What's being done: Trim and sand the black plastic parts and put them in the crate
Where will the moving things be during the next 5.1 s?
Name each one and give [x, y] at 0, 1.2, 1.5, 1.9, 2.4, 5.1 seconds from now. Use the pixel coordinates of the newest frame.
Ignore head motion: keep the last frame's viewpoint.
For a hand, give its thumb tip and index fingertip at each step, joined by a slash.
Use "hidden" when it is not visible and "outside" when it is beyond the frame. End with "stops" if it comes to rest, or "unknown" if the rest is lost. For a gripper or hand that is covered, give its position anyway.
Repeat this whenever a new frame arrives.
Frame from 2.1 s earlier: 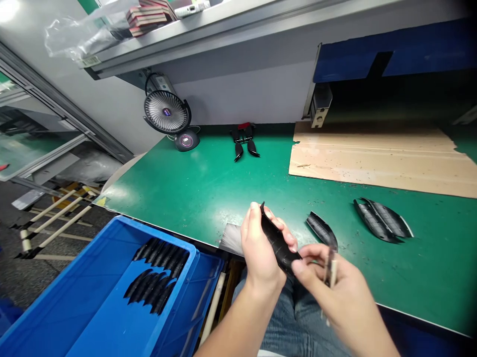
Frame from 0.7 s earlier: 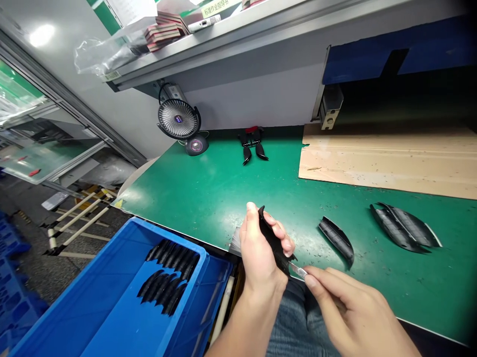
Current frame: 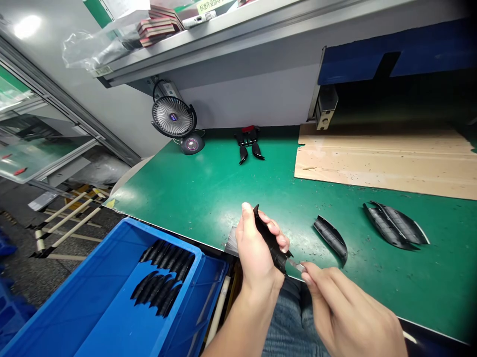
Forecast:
curved black plastic part: [271, 241] [276, 208] stops
curved black plastic part: [331, 238] [336, 248] [340, 312] [290, 250] [282, 244] [260, 208]
curved black plastic part: [386, 227] [386, 227] [386, 227] [386, 227] [386, 227] [332, 283]
white-handled trimming knife: [301, 269] [383, 275] [368, 277] [344, 281] [310, 285] hidden
left hand: [248, 203]/[263, 221] [278, 185]/[280, 188] [355, 252]/[373, 287] [276, 208]/[292, 219] [262, 199]/[274, 213] [306, 237]/[321, 254]
right hand: [313, 287]/[304, 272] [374, 275]/[362, 263] unknown

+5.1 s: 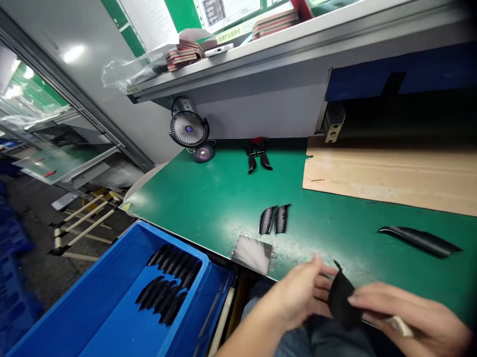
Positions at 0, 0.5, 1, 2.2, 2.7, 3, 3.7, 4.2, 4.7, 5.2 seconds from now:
curved black plastic part: [343, 299] [327, 283] [296, 265] [301, 271] [301, 265] [306, 260] [361, 241] stops
curved black plastic part: [423, 241] [423, 241] [423, 241] [423, 241] [423, 241] [423, 241] [417, 233] [338, 260] [311, 260] [313, 267]
white-handled trimming knife: hidden hidden hidden [324, 287] [369, 305] [366, 293] [472, 241] [380, 296] [331, 287] [327, 289]
left hand: [315, 249]/[331, 268] [314, 245]/[308, 255] [261, 231]/[270, 259] [262, 232]/[274, 265] [262, 226]/[271, 256] [280, 219]/[293, 240] [324, 240]/[319, 236] [314, 226]/[315, 247] [278, 228]/[280, 258] [274, 234]/[277, 267]

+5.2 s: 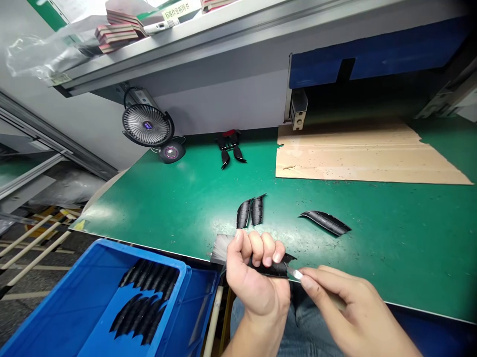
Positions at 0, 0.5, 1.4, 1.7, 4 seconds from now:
curved black plastic part: [244, 213] [244, 213] [244, 213] [244, 213] [264, 298]
curved black plastic part: [326, 222] [326, 222] [335, 221] [346, 222] [333, 234]
curved black plastic part: [271, 265] [274, 266] [391, 235] [384, 230] [350, 243]
white-handled trimming knife: [298, 275] [303, 271] [463, 266] [441, 268] hidden
left hand: [240, 232]/[246, 266] [242, 232]/[249, 268] [330, 235]/[344, 222] [342, 235]/[359, 236] [254, 284]/[268, 279]
right hand: [306, 286]/[304, 302] [311, 285]/[302, 281] [415, 252]/[418, 258] [398, 248]/[394, 249] [282, 310]/[270, 275]

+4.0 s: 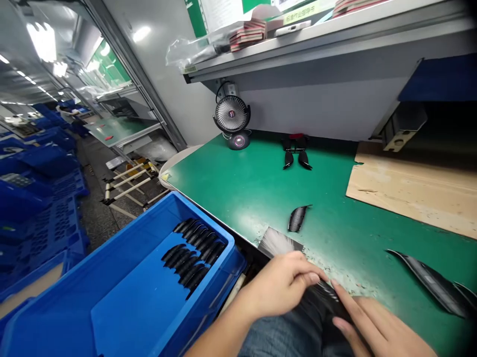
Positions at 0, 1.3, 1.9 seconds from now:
curved black plastic part: [297, 218] [297, 218] [315, 251]
curved black plastic part: [326, 299] [293, 258] [293, 214]
left hand: [318, 281]/[334, 285] [251, 211]/[252, 213] [251, 210]/[252, 213]
right hand: [338, 323]/[333, 282] [304, 270]/[300, 247] [309, 250]/[302, 234]

